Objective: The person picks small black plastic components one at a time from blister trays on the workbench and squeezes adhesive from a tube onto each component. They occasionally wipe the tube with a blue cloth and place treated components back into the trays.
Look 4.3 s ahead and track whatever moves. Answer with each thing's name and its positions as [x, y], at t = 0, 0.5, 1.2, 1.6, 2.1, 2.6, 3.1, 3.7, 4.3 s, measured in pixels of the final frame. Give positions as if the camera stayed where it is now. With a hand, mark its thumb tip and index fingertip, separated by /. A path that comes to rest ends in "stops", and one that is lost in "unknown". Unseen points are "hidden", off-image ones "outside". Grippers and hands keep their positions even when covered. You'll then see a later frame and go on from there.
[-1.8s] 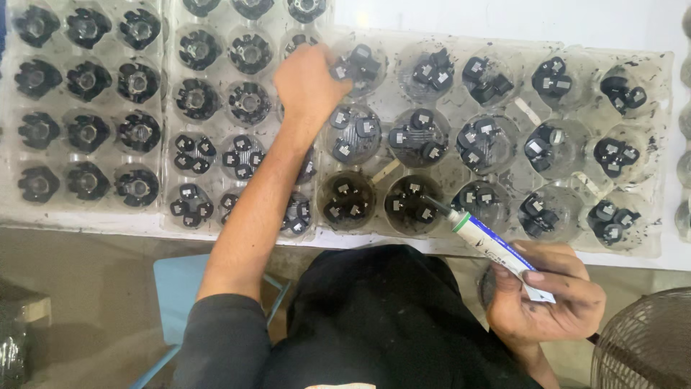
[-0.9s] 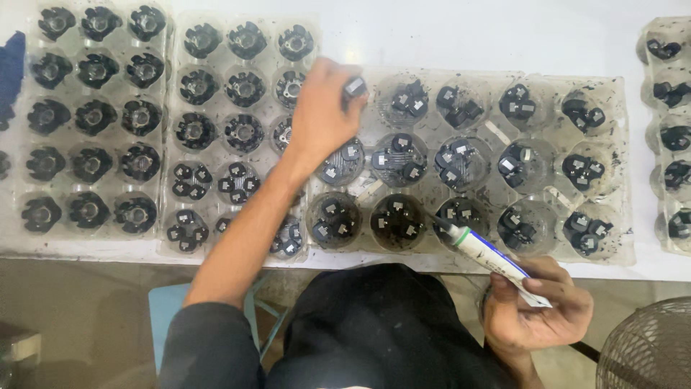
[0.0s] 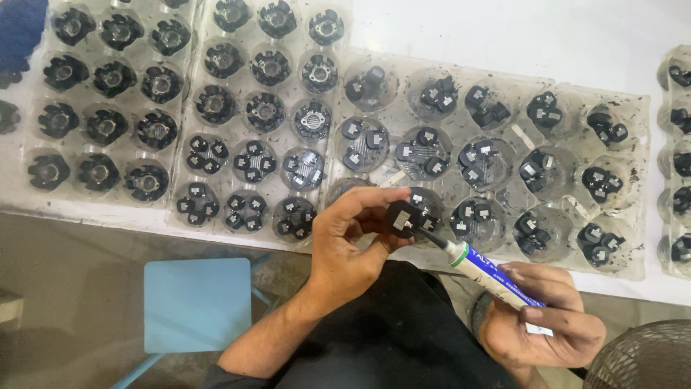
white and blue adhesive tube: [488, 276] [479, 277] [485, 274] [506, 275] [500, 272] [486, 266] [479, 263] [502, 267] [500, 264]
small black plastic component: [403, 218] [402, 220] [404, 209] [414, 222] [414, 226] [411, 226] [407, 221] [376, 94] [380, 98]
left hand: [398, 236]/[404, 196] [397, 239]/[405, 199] [407, 233]/[407, 189] [413, 239]/[417, 200] [408, 242]/[414, 207] [400, 238]/[414, 209] [389, 231]/[411, 209] [361, 107]/[373, 88] [380, 78]/[368, 64]
right hand: [501, 287]/[540, 305] [477, 311]/[523, 307] [482, 296]/[529, 300] [512, 286]/[566, 302] [499, 290]/[549, 297] [497, 273]/[529, 294] [496, 269]/[526, 289] [513, 281]/[551, 299] [503, 274]/[539, 289]

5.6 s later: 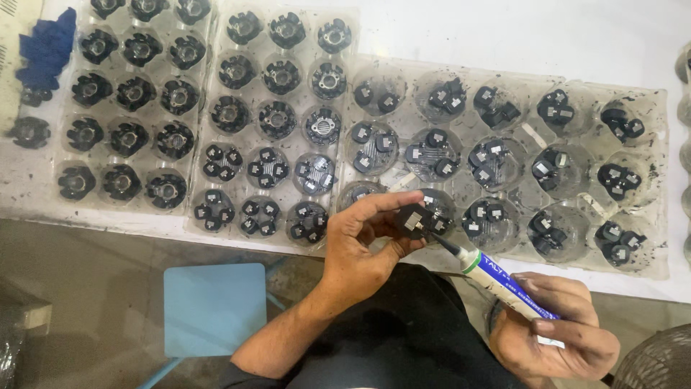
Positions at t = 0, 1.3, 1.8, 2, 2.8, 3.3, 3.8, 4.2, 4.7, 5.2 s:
white and blue adhesive tube: [501, 285] [490, 280] [489, 274] [491, 275] [516, 269] [506, 285] [533, 275] [567, 265] [621, 251] [633, 245]
small black plastic component: [413, 219] [411, 212] [419, 226] [415, 227] [373, 125] [380, 72] [387, 74] [393, 76] [402, 79] [402, 79]
small black plastic component: [438, 98] [438, 98] [438, 98] [438, 98] [438, 98] [438, 98] [438, 98] [438, 98] [428, 98] [512, 201]
left hand: [418, 241]/[416, 198] [415, 239]/[414, 195] [412, 247]/[425, 215] [409, 245]/[421, 215] [377, 143]/[367, 114] [368, 68]/[382, 67] [370, 72]/[373, 79] [406, 112]/[418, 86] [424, 113]/[426, 89] [512, 206]/[501, 182]
right hand: [499, 310]/[555, 317] [495, 295]/[529, 303] [491, 287]/[529, 301] [502, 280]/[534, 302] [522, 274]/[560, 299] [505, 295]/[547, 318] [533, 287]/[573, 305] [570, 273]/[618, 287] [632, 263]/[676, 272] [646, 258]/[681, 255]

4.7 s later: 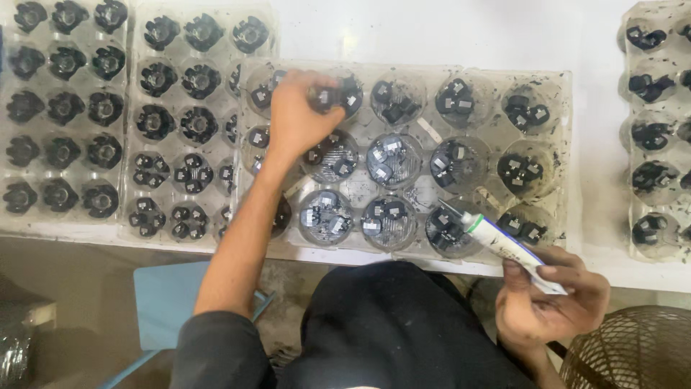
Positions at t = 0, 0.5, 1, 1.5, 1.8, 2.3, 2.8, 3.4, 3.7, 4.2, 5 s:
white and blue adhesive tube: [505, 246] [515, 241] [526, 268] [517, 271] [515, 273] [514, 272] [521, 270] [528, 272] [523, 269] [532, 250] [505, 255]
small black plastic component: [323, 97] [372, 206] [431, 236] [434, 233] [433, 233] [432, 230] [434, 226] [449, 243] [442, 241] [407, 199] hidden
left hand: [334, 110]/[331, 86] [397, 205]/[378, 183] [438, 241]/[428, 206] [429, 241]/[428, 208] [431, 242]/[427, 207] [434, 243]/[426, 204] [439, 245]/[428, 201] [441, 257]/[446, 220] [435, 254]/[442, 220] [412, 217]/[398, 182] [326, 103]/[326, 95]
right hand: [514, 258]/[551, 267] [524, 254]/[558, 250] [537, 269]/[580, 279] [527, 279]/[572, 290] [529, 293]/[570, 295] [523, 303]/[562, 297] [529, 316]/[566, 292] [529, 283]/[577, 291] [525, 296]/[575, 287] [538, 258]/[583, 270] [509, 275]/[551, 271]

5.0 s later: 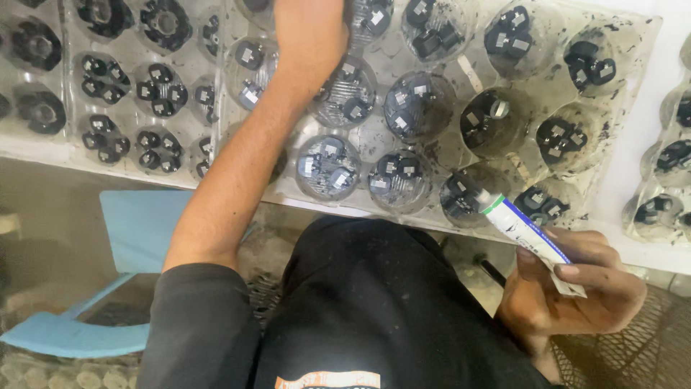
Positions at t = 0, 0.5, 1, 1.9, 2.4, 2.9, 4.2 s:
white and blue adhesive tube: [525, 234] [487, 261] [523, 251] [443, 275] [425, 279] [430, 272] [435, 260]
small black plastic component: [376, 18] [358, 55] [342, 89] [357, 198] [353, 202] [348, 196] [350, 205]
left hand: [336, 15]/[336, 3] [377, 26]/[385, 19] [356, 108]/[350, 76] [357, 217]/[363, 171] [358, 227]/[362, 176] [357, 220]/[360, 170] [337, 210]/[359, 177]
right hand: [524, 255]/[575, 261] [485, 270]/[518, 301] [514, 274]/[551, 288] [441, 283]/[478, 305] [410, 323]/[449, 313] [410, 312]/[437, 305] [431, 277]/[452, 292]

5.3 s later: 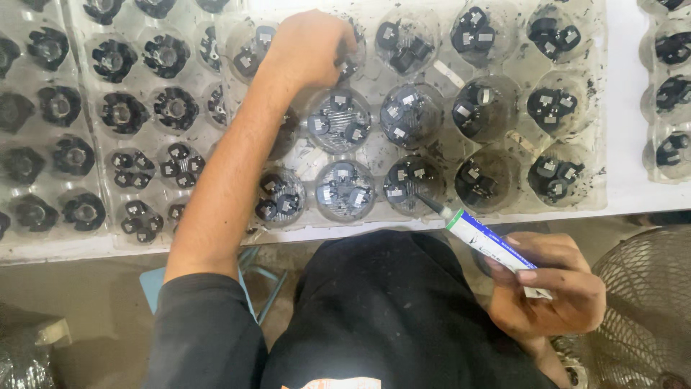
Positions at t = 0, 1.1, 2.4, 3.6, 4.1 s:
white and blue adhesive tube: [489, 244] [497, 245] [470, 269] [486, 270] [483, 265]
small black plastic component: hidden [391, 184] [369, 207] [382, 211] [380, 207]
left hand: [329, 68]/[347, 50] [395, 194]/[390, 150] [384, 236]/[374, 196] [389, 241]/[392, 209] [381, 236]/[390, 208]
right hand: [492, 256]/[537, 266] [505, 254]/[545, 269] [473, 298]/[501, 291] [491, 278]/[505, 275] [481, 288]/[518, 285]

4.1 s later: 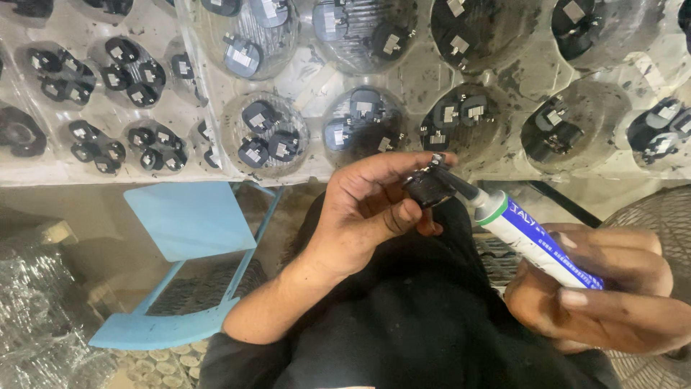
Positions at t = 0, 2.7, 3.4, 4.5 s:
white and blue adhesive tube: [533, 241] [590, 215] [527, 234] [519, 246]
right hand: [521, 262]/[581, 279] [544, 241]/[593, 246] [535, 238]/[575, 254] [513, 266]/[560, 275]

